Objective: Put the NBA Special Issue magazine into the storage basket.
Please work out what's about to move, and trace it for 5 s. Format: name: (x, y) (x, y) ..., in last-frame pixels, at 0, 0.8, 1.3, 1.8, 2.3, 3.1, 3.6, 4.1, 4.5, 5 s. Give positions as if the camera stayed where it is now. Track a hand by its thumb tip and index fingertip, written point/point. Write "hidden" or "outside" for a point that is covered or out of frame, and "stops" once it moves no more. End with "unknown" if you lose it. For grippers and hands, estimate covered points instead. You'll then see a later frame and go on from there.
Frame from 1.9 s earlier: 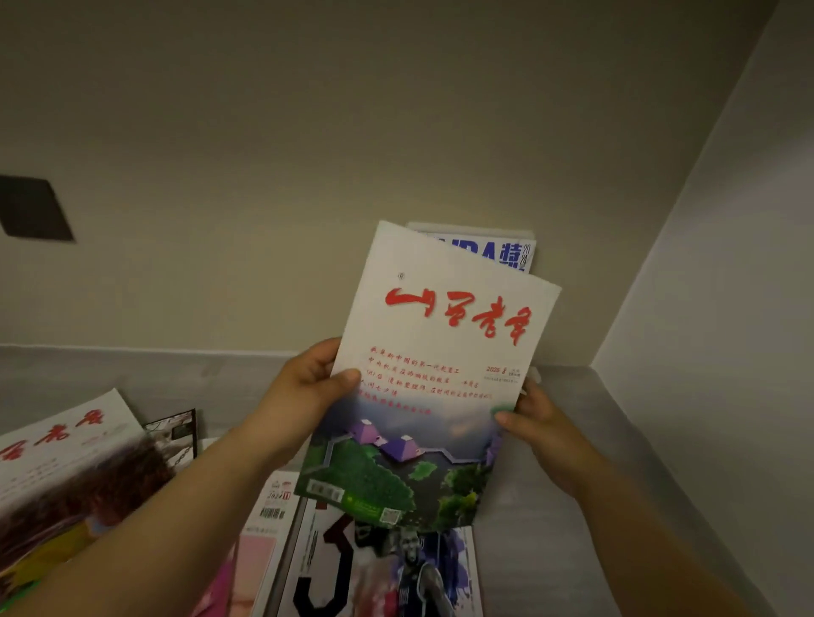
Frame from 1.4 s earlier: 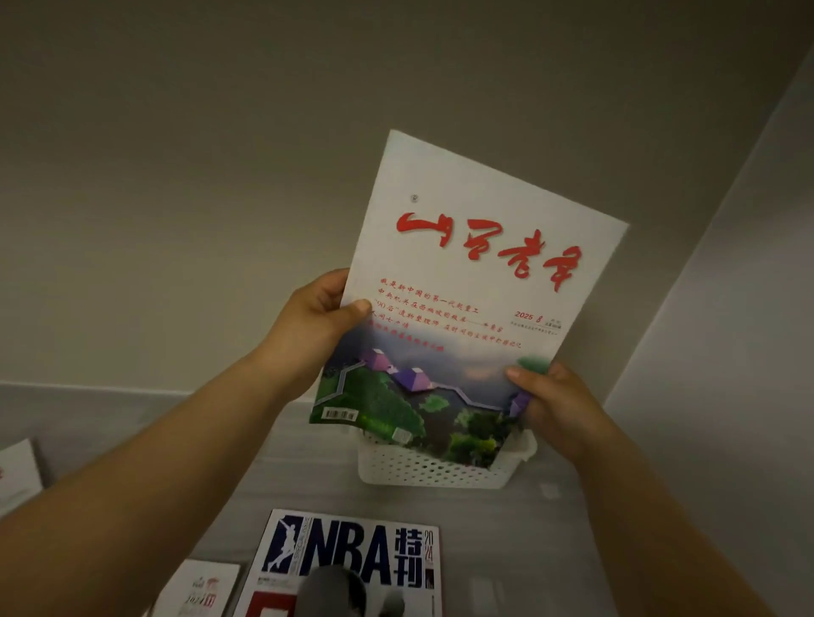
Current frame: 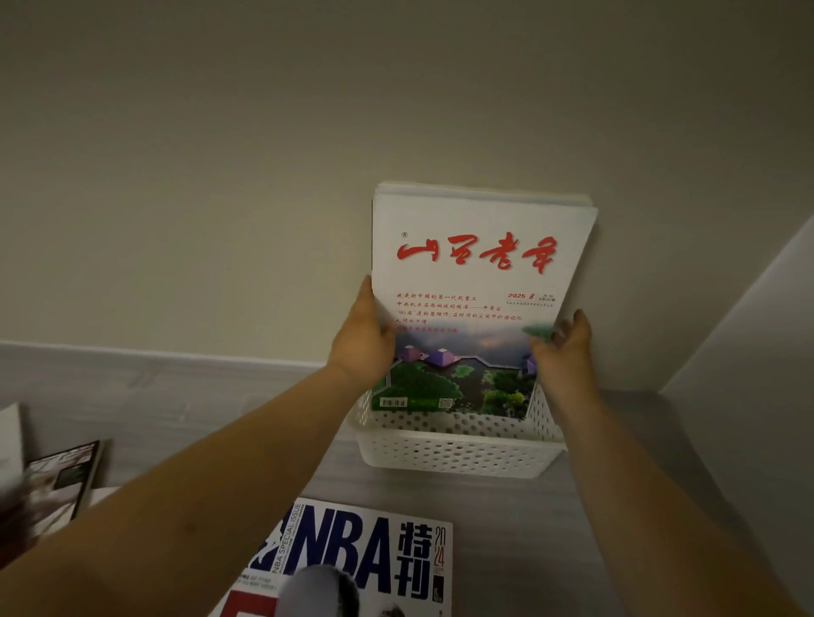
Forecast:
Shanxi Elderly magazine with green pond cover: (471, 313) (460, 327) (460, 327) (460, 327) (460, 327) (460, 327) hidden hidden hidden hidden
white NBA magazine with large number 3: (350, 583) outside outside outside (409, 451) (478, 304) (473, 327) (469, 325) (468, 325) (474, 324)
left hand: (397, 306)/(395, 277) outside/(211, 578) outside outside (170, 516)/(204, 440) (381, 303)/(385, 278) (389, 269)/(385, 247) (402, 274)/(381, 220) (377, 248)/(380, 231) (341, 279)/(342, 266)
right hand: (526, 339)/(562, 304) (406, 605)/(443, 529) outside outside (486, 604)/(470, 571) (556, 346)/(548, 333) (540, 359)/(534, 339) (518, 351)/(545, 300) (518, 347)/(561, 291) (543, 374)/(566, 321)

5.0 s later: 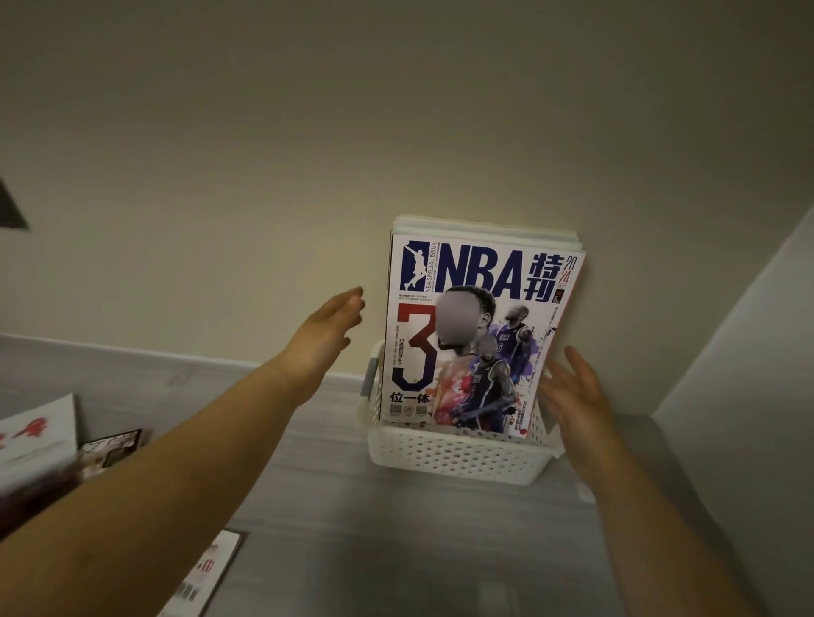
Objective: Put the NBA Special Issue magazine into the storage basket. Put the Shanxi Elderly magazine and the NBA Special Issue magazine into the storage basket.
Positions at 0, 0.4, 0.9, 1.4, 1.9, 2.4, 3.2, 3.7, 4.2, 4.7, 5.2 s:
Shanxi Elderly magazine with autumn forest cover: (32, 458) (32, 458) (32, 458) (68, 507) (86, 517) (83, 518) (110, 393) (441, 317) (464, 284) (466, 321) (471, 344)
left hand: (361, 294)/(362, 283) outside/(7, 591) outside outside outside outside outside (263, 237)/(268, 215) (361, 236)/(361, 233) (379, 279)/(379, 280) (388, 280)/(383, 271)
right hand: (532, 383)/(554, 339) (367, 520)/(349, 497) outside outside outside outside (170, 531)/(141, 523) (522, 410)/(512, 397) (539, 343)/(531, 334) (542, 362)/(536, 355) (543, 375)/(546, 359)

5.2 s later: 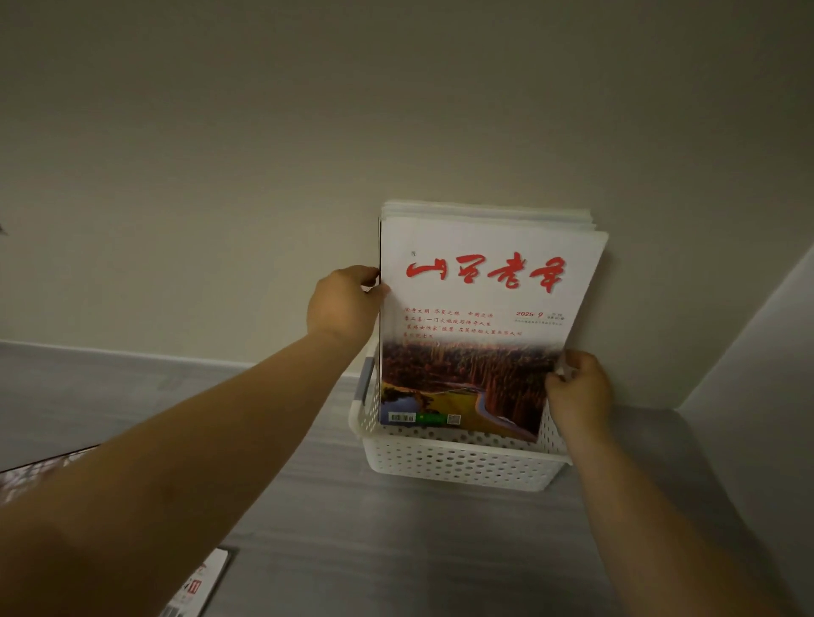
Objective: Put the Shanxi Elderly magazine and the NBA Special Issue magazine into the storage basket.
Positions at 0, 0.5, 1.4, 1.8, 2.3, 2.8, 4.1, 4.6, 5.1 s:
Shanxi Elderly magazine with autumn forest cover: (477, 337) (496, 333) (496, 333) (496, 333) (496, 333) (496, 333) (496, 333) hidden hidden
purple NBA magazine with Wolves player: hidden hidden outside outside outside outside (460, 327) (476, 339) (475, 341)
left hand: (378, 274)/(374, 263) (351, 337)/(342, 307) outside outside outside outside (369, 319)/(372, 302) (387, 306)/(370, 263) (402, 281)/(389, 247)
right hand: (556, 373)/(558, 354) (542, 394)/(570, 357) outside outside outside (69, 592)/(78, 564) (543, 387)/(539, 386) (528, 370)/(543, 331) (519, 365)/(540, 325)

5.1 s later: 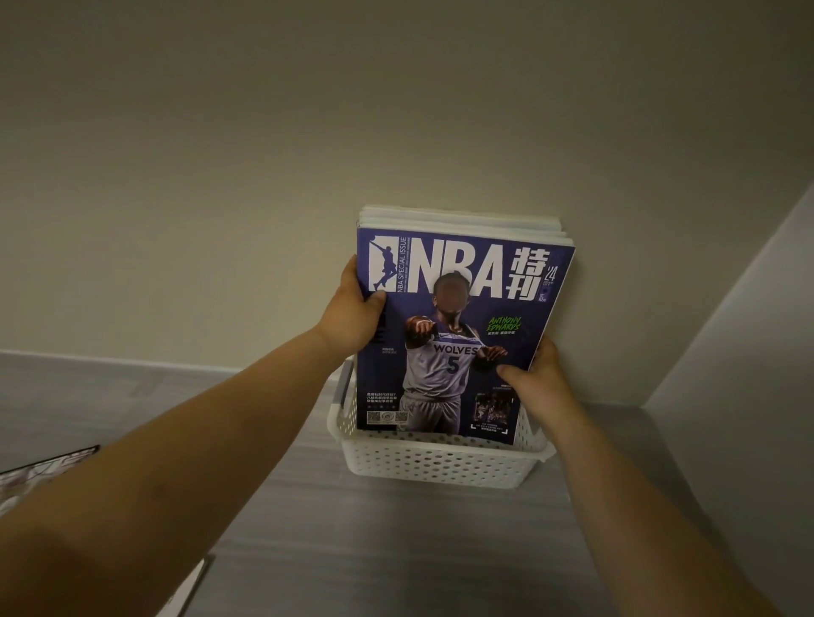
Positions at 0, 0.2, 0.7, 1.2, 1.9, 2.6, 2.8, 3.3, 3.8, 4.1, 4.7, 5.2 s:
NBA magazine with green basketball court cover: outside outside outside outside outside outside outside (258, 459) (459, 306) (451, 342) stops
left hand: (379, 286)/(367, 251) (382, 284)/(367, 248) (60, 542)/(84, 515) outside outside outside outside (144, 332)/(176, 292) (359, 240)/(365, 221) (368, 300)/(371, 274) (365, 307)/(337, 265) (377, 301)/(377, 267)
right hand: (493, 367)/(514, 327) (494, 366)/(516, 330) (382, 480)/(402, 427) outside outside outside outside (436, 511)/(434, 479) (534, 364)/(530, 351) (511, 392)/(511, 393) (521, 387)/(535, 352) (502, 366)/(510, 335)

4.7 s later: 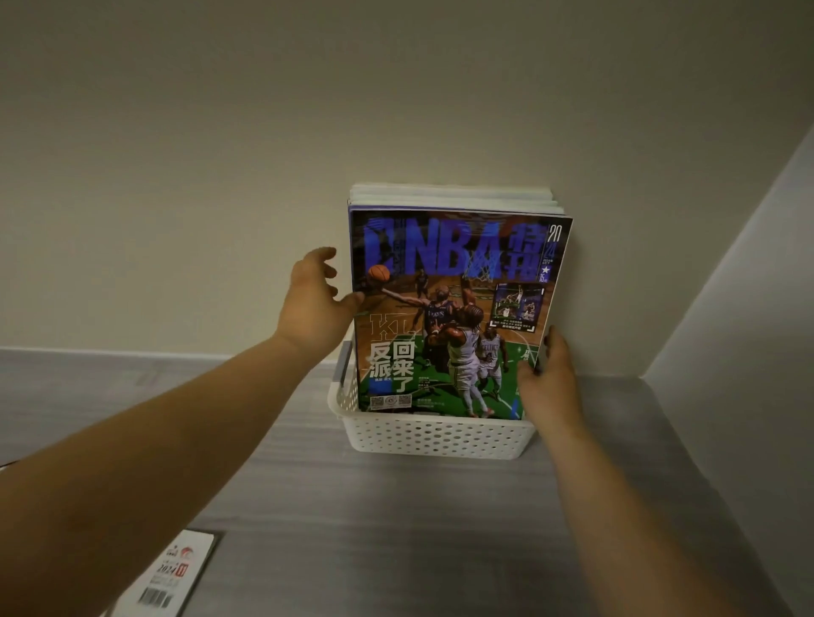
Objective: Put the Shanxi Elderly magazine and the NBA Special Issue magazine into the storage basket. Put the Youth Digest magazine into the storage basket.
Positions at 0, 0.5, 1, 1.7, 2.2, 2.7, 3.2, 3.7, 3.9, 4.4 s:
youth literature magazine with girl on cover: outside outside outside outside outside outside outside (311, 296) (416, 287) (443, 338)
left hand: (359, 285)/(330, 245) (371, 280)/(370, 246) (287, 349)/(287, 313) outside outside outside outside (191, 316)/(182, 291) (304, 306)/(313, 286) (361, 343)/(365, 335)
right hand: (517, 360)/(531, 325) (498, 339)/(505, 309) (494, 379)/(539, 330) outside outside outside (29, 613)/outside (404, 411)/(396, 406) (493, 357)/(475, 358) (506, 373)/(500, 356)

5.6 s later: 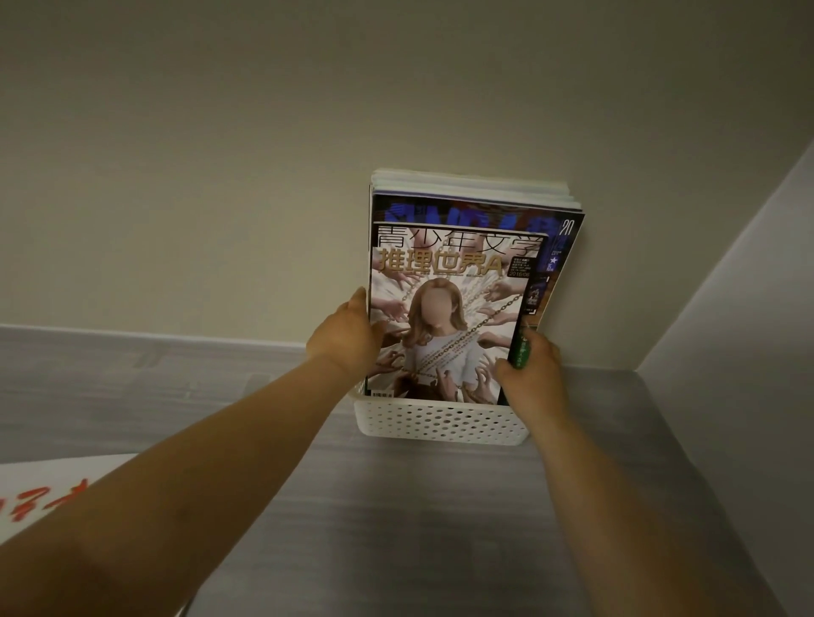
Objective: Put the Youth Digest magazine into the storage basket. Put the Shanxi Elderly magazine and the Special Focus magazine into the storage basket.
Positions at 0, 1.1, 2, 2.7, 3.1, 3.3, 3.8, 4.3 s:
youth literature magazine with girl on cover: (448, 318) (305, 384) (305, 384) (305, 384) (305, 384) (305, 384) hidden hidden
Shanxi Elderly magazine with pink lake cover: (45, 496) outside outside (363, 275) (467, 278) (472, 296) (454, 308) (461, 309)
left hand: (379, 313)/(362, 286) outside outside (168, 263)/(184, 236) (349, 241)/(352, 231) (366, 268)/(369, 256) (362, 280)/(362, 275) (319, 307)/(325, 305)
right hand: (499, 360)/(509, 326) outside outside/(67, 592) (463, 374)/(465, 361) (536, 350)/(535, 347) (530, 362)/(528, 352) (525, 358)/(517, 347) (548, 355)/(548, 335)

